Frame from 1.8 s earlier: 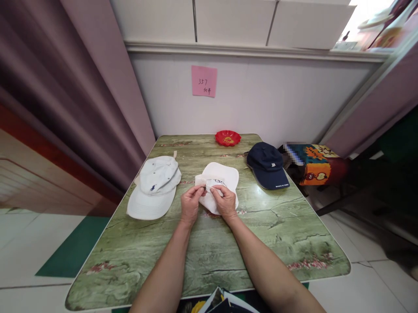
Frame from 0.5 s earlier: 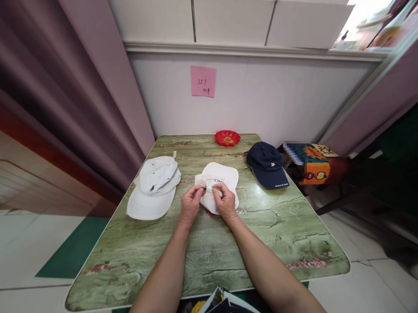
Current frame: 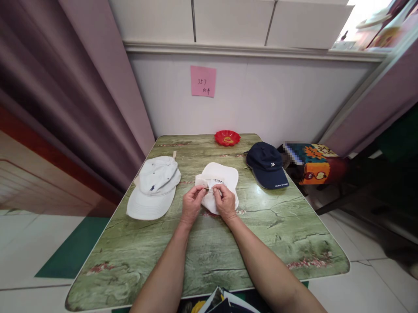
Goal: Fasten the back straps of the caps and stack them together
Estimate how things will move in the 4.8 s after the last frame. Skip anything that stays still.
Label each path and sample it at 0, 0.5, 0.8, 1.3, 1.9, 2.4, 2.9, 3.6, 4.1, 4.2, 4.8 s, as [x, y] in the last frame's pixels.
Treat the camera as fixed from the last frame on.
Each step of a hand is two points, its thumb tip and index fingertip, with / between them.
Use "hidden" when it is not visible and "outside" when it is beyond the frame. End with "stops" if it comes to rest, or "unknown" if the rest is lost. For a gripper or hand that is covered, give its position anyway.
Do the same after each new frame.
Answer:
left hand: [206, 191]/[206, 189] [204, 190]/[204, 189] [207, 191]/[206, 190] [197, 187]/[197, 188] [199, 188]/[198, 189] [196, 187]/[194, 190] [197, 186]/[198, 189] [198, 186]/[198, 188] [199, 186]/[199, 188] [200, 186]/[199, 188] [209, 194]/[210, 182]
right hand: [216, 190]/[213, 190] [216, 191]/[212, 191] [215, 191]/[211, 192] [229, 185]/[223, 183] [212, 194]/[213, 195] [219, 188]/[216, 191] [225, 183]/[216, 188] [228, 181]/[221, 183] [205, 189]/[204, 189] [206, 189]/[205, 189] [213, 192]/[211, 192]

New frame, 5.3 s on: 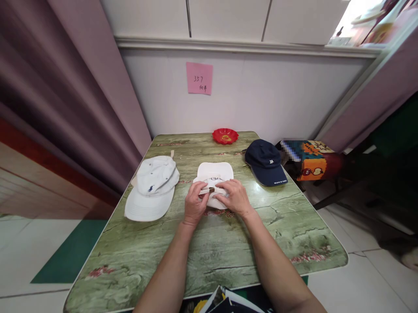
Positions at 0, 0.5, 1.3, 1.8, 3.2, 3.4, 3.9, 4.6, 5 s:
white cap with black CK logo: [214, 182] [214, 173] [216, 171] [215, 174] [213, 177] [213, 177] [212, 179] [211, 180] [213, 177]
left hand: [207, 192]/[208, 185] [205, 176]/[204, 172] [208, 174]/[207, 173] [204, 173]/[203, 173] [207, 181]/[206, 182] [206, 181]/[204, 183] [200, 179]/[198, 183] [196, 179]/[196, 180] [210, 185]/[209, 186]
right hand: [215, 194]/[215, 187] [220, 178]/[221, 175] [222, 173]/[221, 176] [220, 169]/[220, 175] [212, 178]/[212, 182] [211, 178]/[212, 182] [215, 179]/[217, 183] [222, 183]/[221, 184] [211, 184]/[210, 188]

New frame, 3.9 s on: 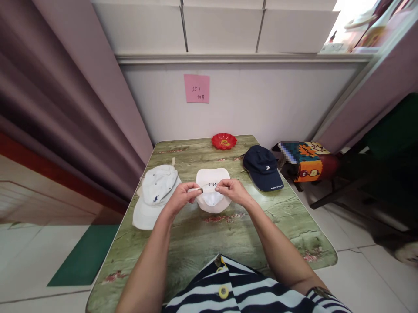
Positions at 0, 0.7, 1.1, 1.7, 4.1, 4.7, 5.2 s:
white cap with black CK logo: [213, 190] [212, 191] [214, 187] [213, 192] [198, 197] [211, 199] [218, 196]
left hand: [202, 191]/[200, 194] [199, 191]/[198, 191] [211, 195]/[211, 196] [204, 203]/[204, 194] unknown
right hand: [216, 190]/[217, 192] [222, 194]/[221, 193] [212, 194]/[211, 198] [225, 204]/[222, 194] [219, 180]/[206, 183] [233, 171]/[212, 173] [239, 173]/[220, 174]

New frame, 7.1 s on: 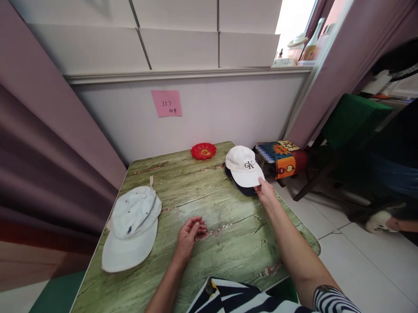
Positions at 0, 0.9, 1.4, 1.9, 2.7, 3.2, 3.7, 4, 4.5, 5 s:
white cap with black CK logo: [244, 165] [246, 171] stops
white cap with small navy polo logo: [132, 225] [132, 225] [132, 225] [137, 228] [133, 230] [173, 239] [206, 245] [201, 255] [199, 214] [199, 223]
left hand: [200, 222]/[202, 220] [200, 224]/[202, 221] [202, 228]/[203, 224] [136, 206]/[131, 200] [121, 198]/[119, 203] [162, 216]/[163, 217] [162, 232]/[174, 221] [160, 223]/[180, 219] [182, 223]/[182, 215] [185, 225]/[188, 214]
right hand: [259, 178]/[258, 178] [261, 184]/[265, 184] [247, 196]/[250, 191] [209, 209]/[208, 212] [203, 218]/[201, 217] unknown

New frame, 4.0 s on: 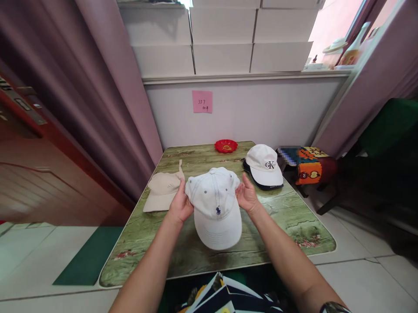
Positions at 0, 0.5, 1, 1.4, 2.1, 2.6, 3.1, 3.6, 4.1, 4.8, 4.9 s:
white cap with small navy polo logo: [216, 205] [216, 181] [216, 186] [216, 189] [215, 187] [216, 186] stops
left hand: [188, 177]/[202, 180] [203, 185]/[203, 181] [205, 189]/[207, 182] [207, 198]/[211, 196] [209, 198]/[208, 197] [212, 193]/[209, 187] [211, 193]/[211, 189] [210, 190]/[210, 185] [201, 187]/[199, 188] [204, 189]/[203, 188] [204, 189]/[203, 188]
right hand: [240, 173]/[225, 178] [236, 181]/[233, 181] [223, 176]/[217, 171] [221, 188]/[222, 193] [218, 192]/[215, 189] [227, 187]/[222, 186] [223, 188]/[223, 191] [225, 177]/[224, 177] [212, 187]/[211, 189] stops

